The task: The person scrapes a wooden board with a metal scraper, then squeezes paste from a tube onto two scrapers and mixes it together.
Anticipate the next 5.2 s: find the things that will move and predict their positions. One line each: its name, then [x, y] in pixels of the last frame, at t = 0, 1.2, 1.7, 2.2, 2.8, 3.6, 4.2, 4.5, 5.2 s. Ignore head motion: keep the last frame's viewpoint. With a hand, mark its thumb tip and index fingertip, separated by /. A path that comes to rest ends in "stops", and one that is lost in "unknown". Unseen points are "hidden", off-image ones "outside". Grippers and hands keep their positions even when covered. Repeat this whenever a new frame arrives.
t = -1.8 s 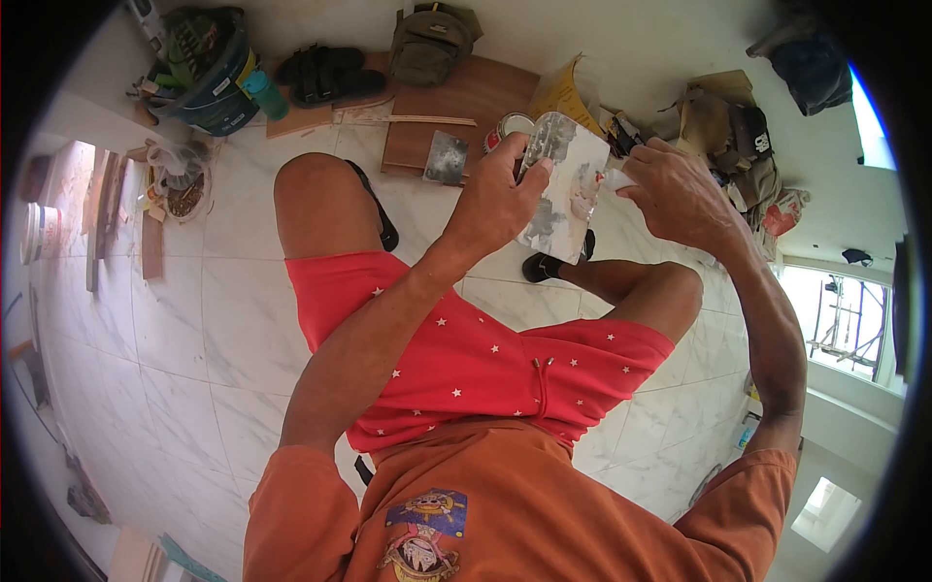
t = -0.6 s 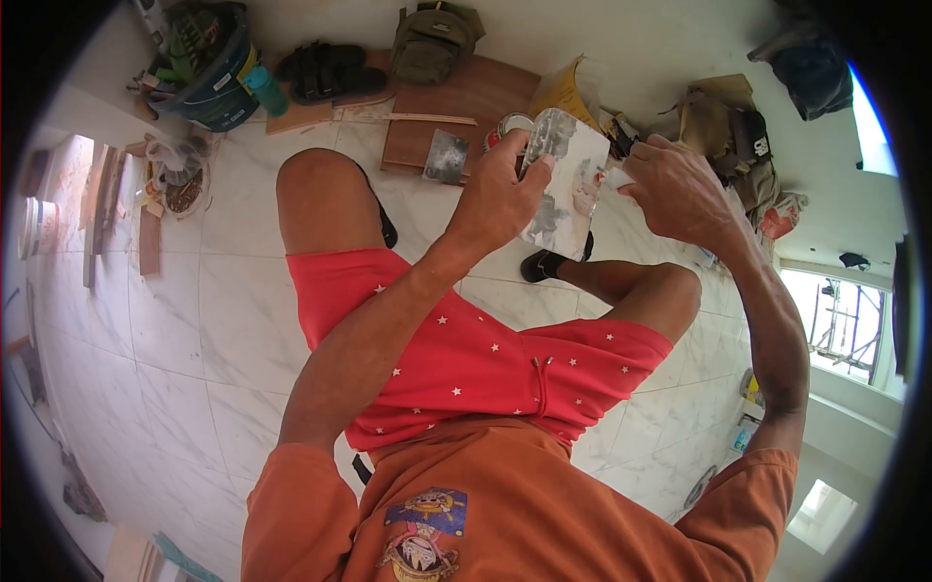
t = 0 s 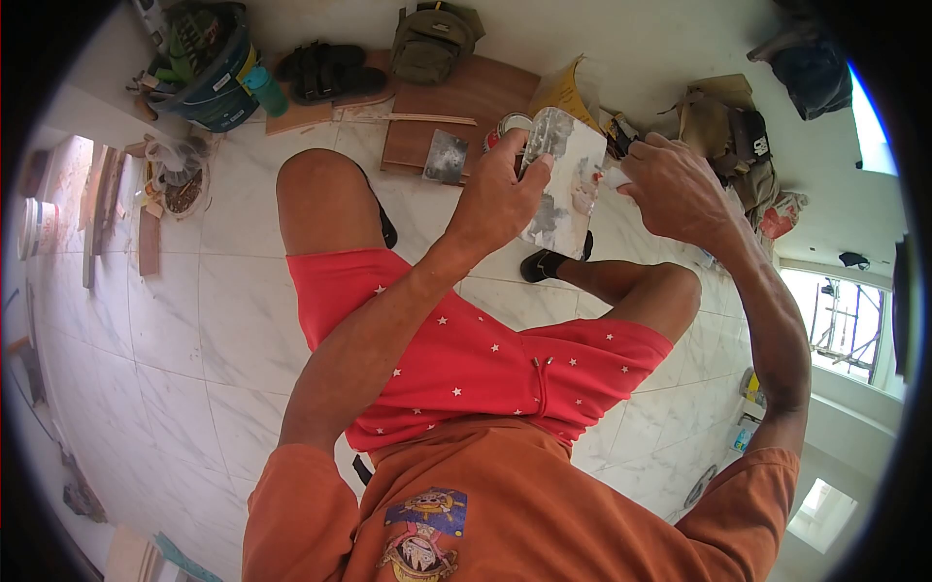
white paste tube: [615, 178] [613, 174] [637, 172] [660, 169] [642, 165] [649, 146] [651, 162] [645, 161] [639, 157]
left hand: [549, 161]/[540, 162] [546, 157]/[535, 159] [539, 146]/[544, 140] [542, 146]/[554, 139] stops
right hand: [628, 193]/[642, 184] [629, 190]/[641, 183] [643, 188]/[655, 176] [667, 189]/[677, 166] [658, 182]/[669, 167] [655, 170]/[662, 142] [655, 181]/[656, 146] [654, 178]/[654, 151] [652, 174]/[656, 155]

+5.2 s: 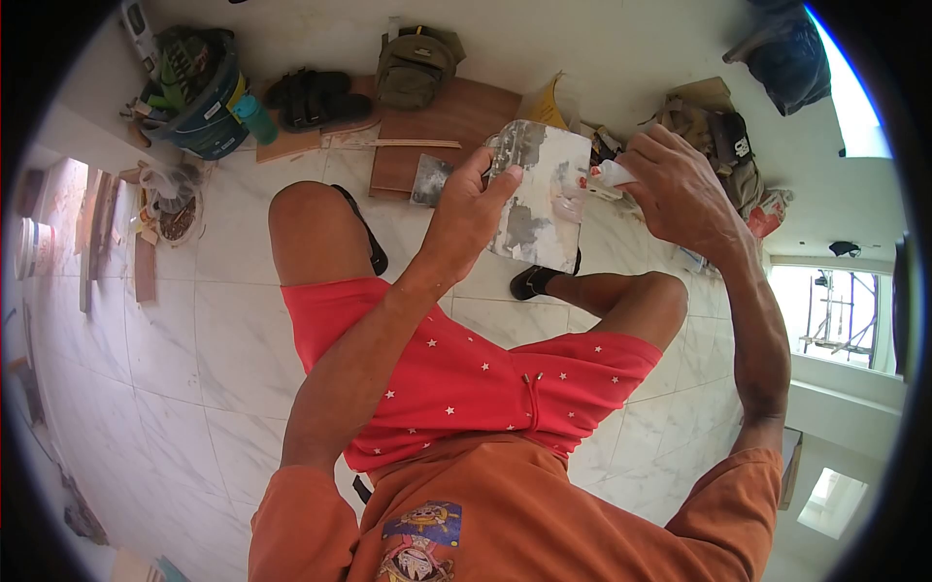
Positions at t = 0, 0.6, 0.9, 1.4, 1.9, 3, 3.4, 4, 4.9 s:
putty-stained white scraper: [540, 194] [543, 193] [543, 195] [543, 193] [543, 193] [537, 191] [535, 190] [531, 187] [491, 141]
white paste tube: [613, 173] [607, 174] [603, 172] [604, 170] [603, 170] [594, 169] [593, 169] [592, 170] [551, 214]
left hand: [518, 170]/[527, 164] [521, 173]/[527, 164] [518, 173]/[525, 162] [519, 172]/[526, 170] [518, 173]/[525, 162] [516, 170]/[522, 162] [513, 169]/[518, 160] [510, 167]/[516, 158] [475, 122]/[473, 117]
right hand: [626, 188]/[630, 169] [628, 184]/[626, 171] [631, 181]/[624, 168] [626, 180]/[624, 165] [631, 178]/[626, 166] [630, 177]/[626, 170] [627, 173]/[622, 168] [626, 178]/[622, 172] [545, 212]/[549, 213]

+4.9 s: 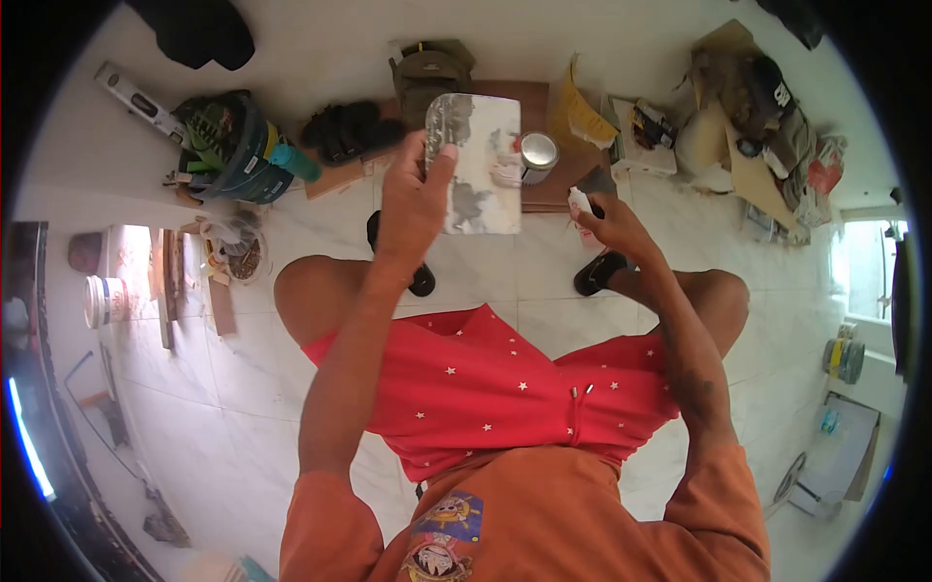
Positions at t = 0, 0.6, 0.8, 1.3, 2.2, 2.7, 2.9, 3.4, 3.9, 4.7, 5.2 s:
putty-stained white scraper: [476, 163] [444, 190] [445, 195] [447, 209] [457, 154] [498, 162] [488, 164] [492, 171] [484, 171] stops
white paste tube: [582, 212] [580, 216] [580, 219] [580, 216] [561, 204] [506, 234] [497, 224] [503, 232] [510, 236] stops
black tube cap: hidden hidden hidden hidden [585, 216] [532, 252] [561, 271] [522, 248] [526, 249] stops
left hand: [452, 150]/[455, 143] [438, 165]/[437, 162] [439, 167]/[441, 163] [445, 184]/[443, 177] [426, 154]/[436, 144] [469, 169]/[481, 169] [461, 171]/[472, 164] [465, 177]/[473, 170] [463, 174]/[470, 174] stops
right hand: [573, 213]/[583, 211] [570, 207]/[570, 217] [571, 212]/[572, 217] [570, 210]/[576, 216] [559, 217]/[565, 200] [509, 250]/[517, 211] [563, 280]/[545, 243] [523, 266]/[524, 240] [526, 267]/[525, 244] [528, 257]/[555, 251] [518, 255]/[545, 256]

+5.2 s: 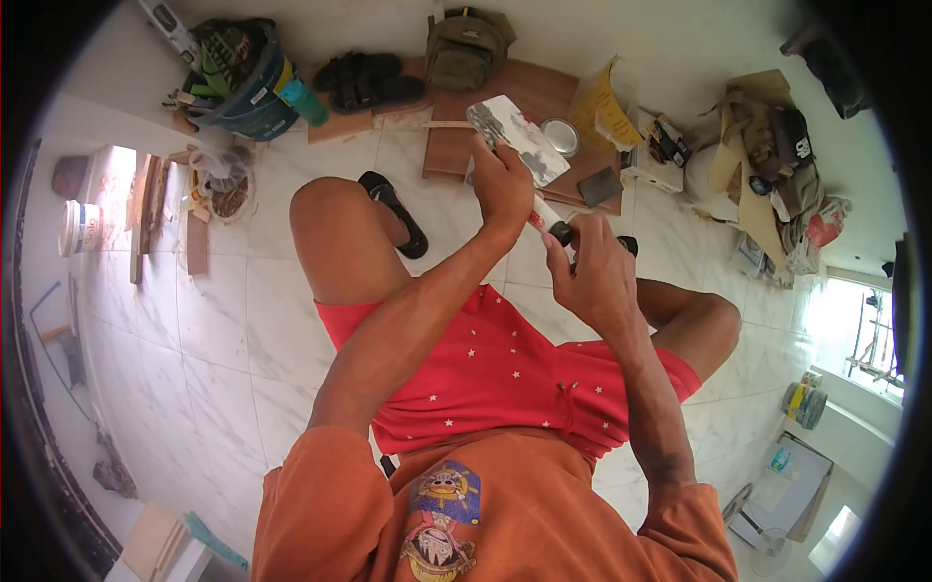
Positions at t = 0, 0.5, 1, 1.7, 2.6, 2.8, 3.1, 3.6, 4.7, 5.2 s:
putty-stained white scraper: [518, 140] [515, 138] [507, 132] [460, 92] [460, 73] [481, 64] [549, 65] [629, 145] [629, 145] [607, 130]
white paste tube: [542, 215] [539, 217] [532, 211] [584, 165] stops
black tube cap: [561, 233] [560, 234] [547, 234] hidden [587, 182] stops
gray metal scraper: [495, 162] [495, 162] [495, 162] [495, 162] [513, 161] [577, 156] [628, 180] [641, 206] [651, 207] [653, 193]
left hand: [505, 142]/[500, 140] [501, 140]/[494, 135] [491, 137]/[488, 141] [419, 84]/[429, 90] [437, 67]/[425, 63] [466, 71]/[443, 51] [527, 99]/[487, 51] [618, 178]/[608, 153] [612, 196]/[602, 154] [593, 185]/[576, 146]
right hand: [552, 233]/[575, 239] [545, 230]/[565, 253] [553, 217]/[547, 256] [583, 174]/[573, 183] [524, 176]/[520, 172] [585, 175]/[572, 161] [649, 199]/[633, 187] [682, 238]/[668, 210] [687, 240]/[682, 214] [691, 222]/[685, 200]

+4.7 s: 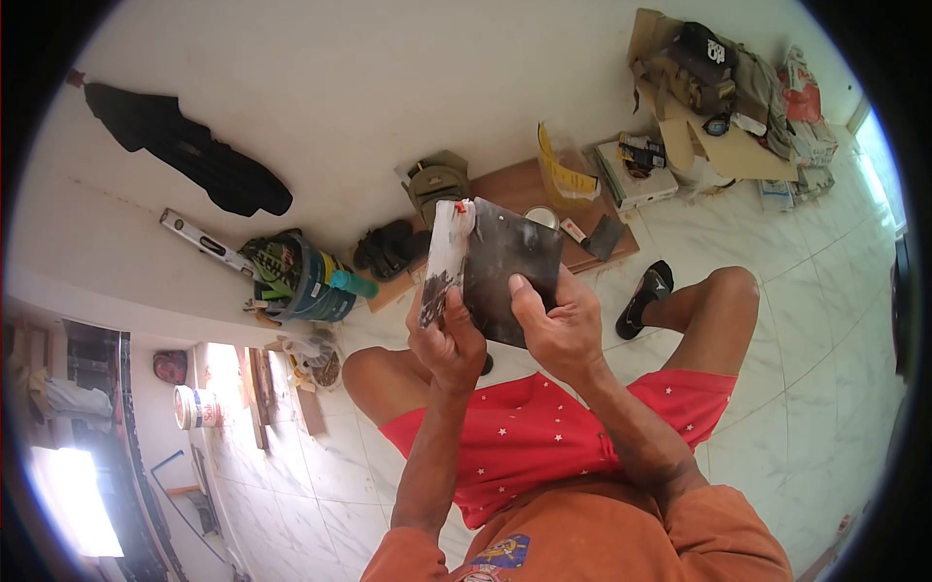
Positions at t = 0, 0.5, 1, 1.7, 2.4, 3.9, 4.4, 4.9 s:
gray metal scraper: [513, 272] [495, 259] [493, 235] [405, 309] [513, 269] [387, 325] [365, 345] [375, 334]
left hand: [452, 294]/[432, 277] [451, 291]/[433, 275] [421, 274]/[419, 261] [396, 242]/[420, 223] [411, 236]/[445, 225] [407, 254]/[422, 245] [400, 257]/[416, 258] [402, 265]/[418, 266]
right hand: [517, 284]/[507, 270] [511, 271]/[501, 260] [543, 243]/[532, 232] [562, 275]/[501, 260] [537, 247]/[515, 232] [554, 280]/[505, 253] [541, 295]/[496, 270] [531, 289]/[496, 257]

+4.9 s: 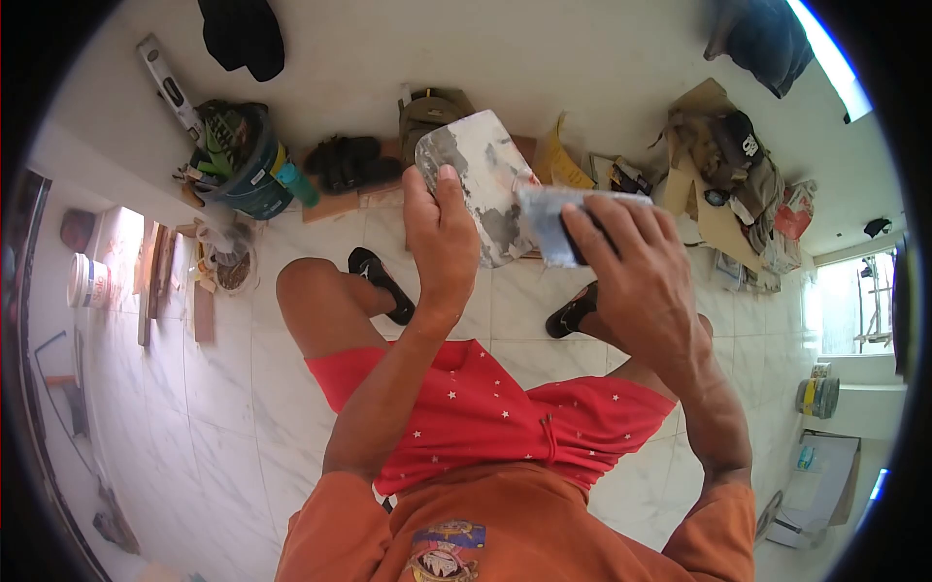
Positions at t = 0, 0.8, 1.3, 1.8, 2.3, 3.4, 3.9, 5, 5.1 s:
putty-stained white scraper: [476, 186] [477, 188] [497, 195] [498, 197] [506, 185] [506, 187] [481, 177] [497, 206] [497, 208]
gray metal scraper: [571, 224] [558, 222] [559, 194] [574, 224] [599, 214] [579, 236] [598, 240] [599, 209] [595, 221]
left hand: [443, 168]/[454, 178] [448, 170]/[458, 179] [451, 167]/[466, 167] [463, 170]/[482, 166] [468, 153]/[497, 152] [493, 147]/[515, 155] [459, 144]/[476, 147] [476, 162]/[486, 167] [476, 165]/[485, 171]
right hand: [595, 255]/[579, 207] [586, 260]/[571, 220] [616, 224]/[579, 182] [612, 248]/[576, 212] [620, 248]/[614, 199] [592, 248]/[583, 214] [611, 250]/[603, 227] [630, 237]/[618, 200] [628, 242]/[612, 210]

